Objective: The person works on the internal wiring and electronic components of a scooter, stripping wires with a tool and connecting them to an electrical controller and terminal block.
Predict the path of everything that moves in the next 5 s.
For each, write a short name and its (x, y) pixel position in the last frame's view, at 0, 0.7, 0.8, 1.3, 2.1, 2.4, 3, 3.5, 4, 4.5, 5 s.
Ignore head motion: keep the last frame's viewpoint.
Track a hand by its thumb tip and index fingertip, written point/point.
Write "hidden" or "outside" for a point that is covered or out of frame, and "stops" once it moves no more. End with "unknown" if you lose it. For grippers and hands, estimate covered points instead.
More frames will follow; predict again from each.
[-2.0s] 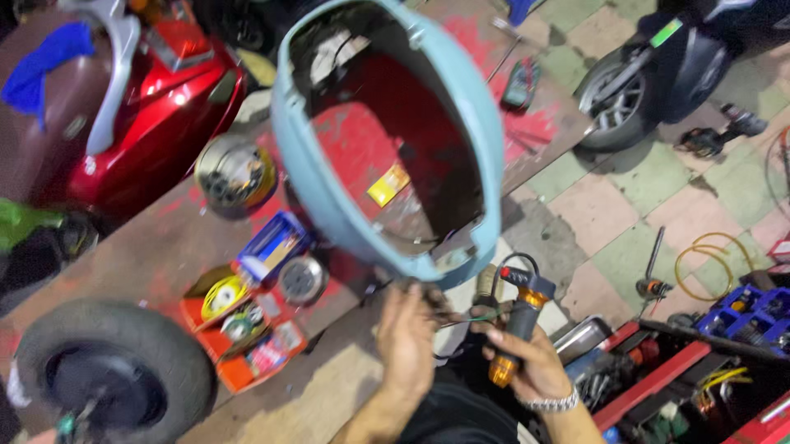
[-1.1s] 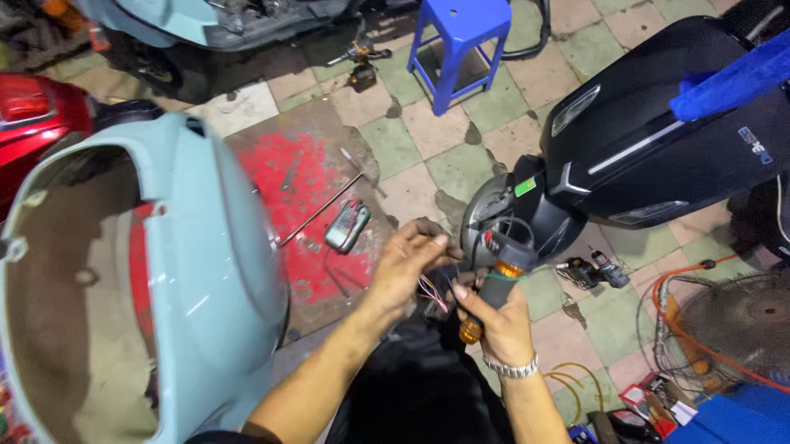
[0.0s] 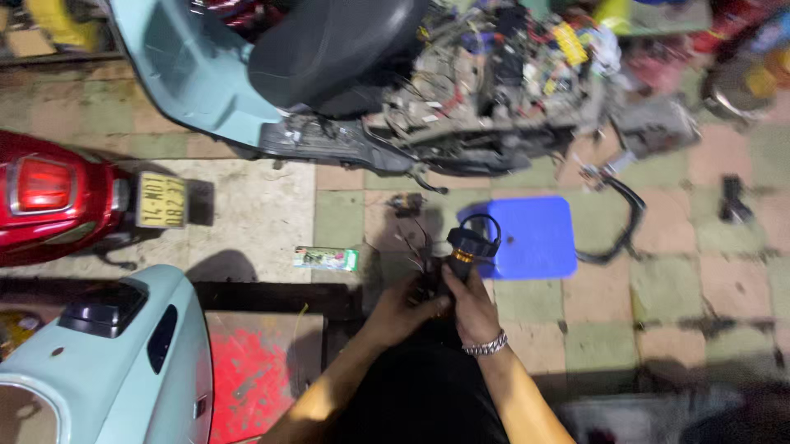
black and orange throttle grip with cable: (459, 265) (355, 143) (366, 153) stops
blue plastic stool: (527, 237) (508, 209) (509, 207) (516, 192) hidden hidden hidden hidden hidden hidden hidden
left hand: (438, 296)/(437, 282) (364, 145)/(357, 150) (367, 150)/(358, 154) (422, 180)/(404, 176) (517, 197)/(505, 192) (516, 176)/(504, 172) (418, 123)/(416, 122) (417, 111)/(414, 109) (430, 105)/(422, 103) (429, 106)/(425, 111) (359, 150)/(360, 151)
right hand: (447, 271)/(446, 261) (455, 232)/(453, 226) (460, 228)/(460, 225) (486, 206)/(491, 200) (518, 194)/(513, 183) (525, 184)/(518, 175) (444, 120)/(441, 89) (433, 111)/(433, 117) (439, 113)/(436, 117) stops

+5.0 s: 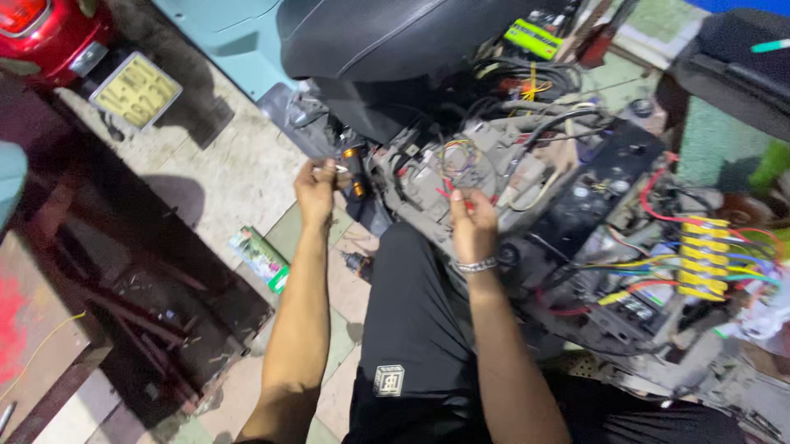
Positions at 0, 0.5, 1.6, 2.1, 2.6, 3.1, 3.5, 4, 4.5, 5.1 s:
red battery wire: (449, 195) (447, 190) (430, 198) (438, 206) (438, 214) (435, 211) (437, 215) (438, 209) (440, 202) (466, 199)
left hand: (327, 162)/(329, 163) (371, 203)/(367, 196) (415, 199)/(417, 191) (422, 212)/(430, 198) (423, 212)/(422, 201) (425, 208)/(424, 214) (421, 221)/(433, 207) (433, 217)/(431, 208) (432, 201)/(427, 212) (424, 211)/(428, 214)
right hand: (456, 192)/(451, 197) (454, 196)/(449, 202) (443, 200)/(443, 196) (444, 214)/(443, 194) (439, 213)/(439, 207) (444, 222)/(440, 214) (442, 217)/(440, 212) (441, 213)/(442, 213) (441, 208)/(442, 209) (436, 314)/(437, 292)

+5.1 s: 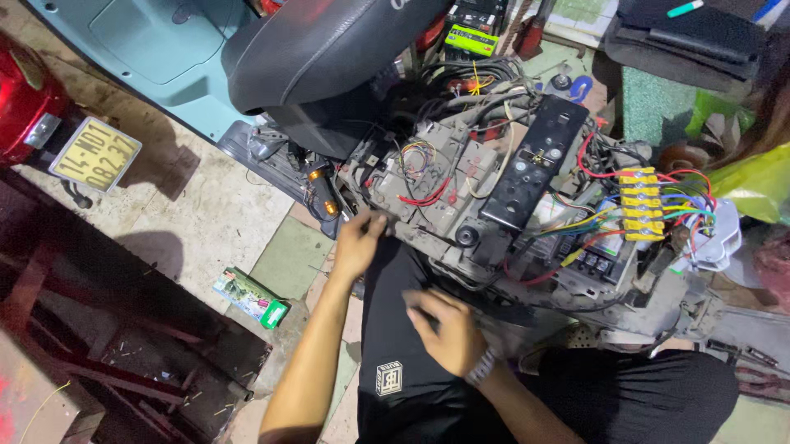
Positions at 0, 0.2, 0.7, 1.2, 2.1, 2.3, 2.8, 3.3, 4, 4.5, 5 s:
grey metal controller box with wires: (713, 237) (713, 237) (713, 237) (713, 237) (681, 280) (687, 276) (672, 306) (646, 309) stops
yellow terminal block: (641, 203) (641, 203) (641, 203) (641, 203) (641, 203) (641, 203) (648, 184) (649, 199) stops
left hand: (387, 219)/(392, 221) (413, 268)/(421, 271) (561, 303)/(556, 298) (627, 336)/(625, 328) (646, 306)/(634, 297) (719, 295)/(696, 248) (679, 267)/(715, 234) (680, 277)/(710, 261) (671, 283)/(706, 260) (678, 287)/(708, 258) (678, 295)/(714, 265)
right hand: (415, 310)/(412, 288) (470, 332)/(467, 321) (564, 341)/(562, 330) (688, 277)/(760, 209) (669, 324)/(727, 250) (684, 310)/(744, 239) (726, 253)/(730, 230) (706, 256)/(700, 232) (719, 253)/(708, 235) (715, 238)/(727, 230) (684, 231)/(683, 222)

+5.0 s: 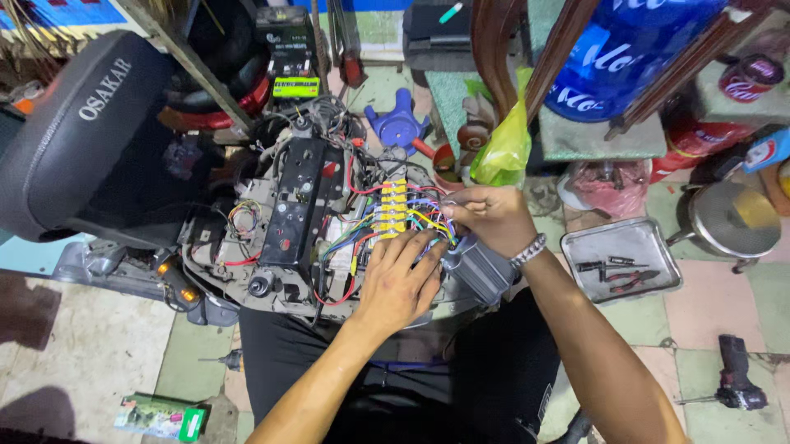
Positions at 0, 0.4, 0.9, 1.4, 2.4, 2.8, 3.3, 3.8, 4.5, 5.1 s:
small black wire connector: hidden hidden (468, 215) (463, 210) (455, 256) (463, 237) stops
left hand: (439, 272)/(445, 240) (434, 263)/(431, 234) (447, 261)/(433, 233) (451, 219)/(452, 196) (448, 262)/(452, 246) (454, 240)/(454, 229) stops
right hand: (450, 211)/(449, 204) (453, 235)/(445, 216) (467, 209)/(468, 212) (478, 219)/(473, 207) (463, 262)/(462, 261) (473, 240)/(464, 242) stops

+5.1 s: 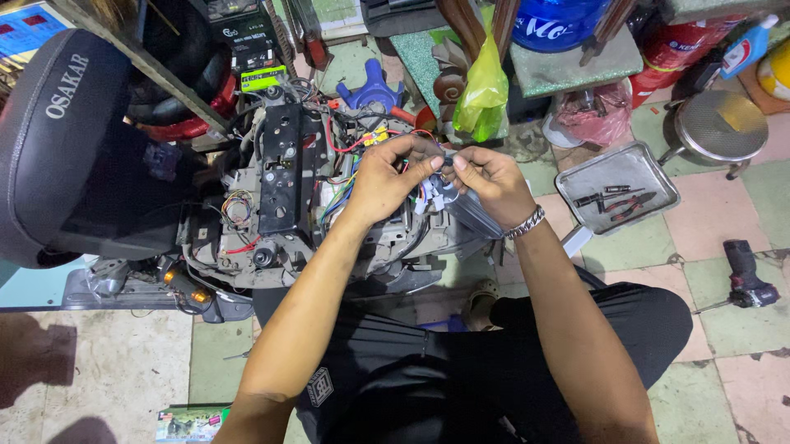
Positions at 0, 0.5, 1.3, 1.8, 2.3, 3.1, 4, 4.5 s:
left hand: (438, 164)/(437, 152) (437, 165)/(436, 153) (433, 158)/(436, 152) stops

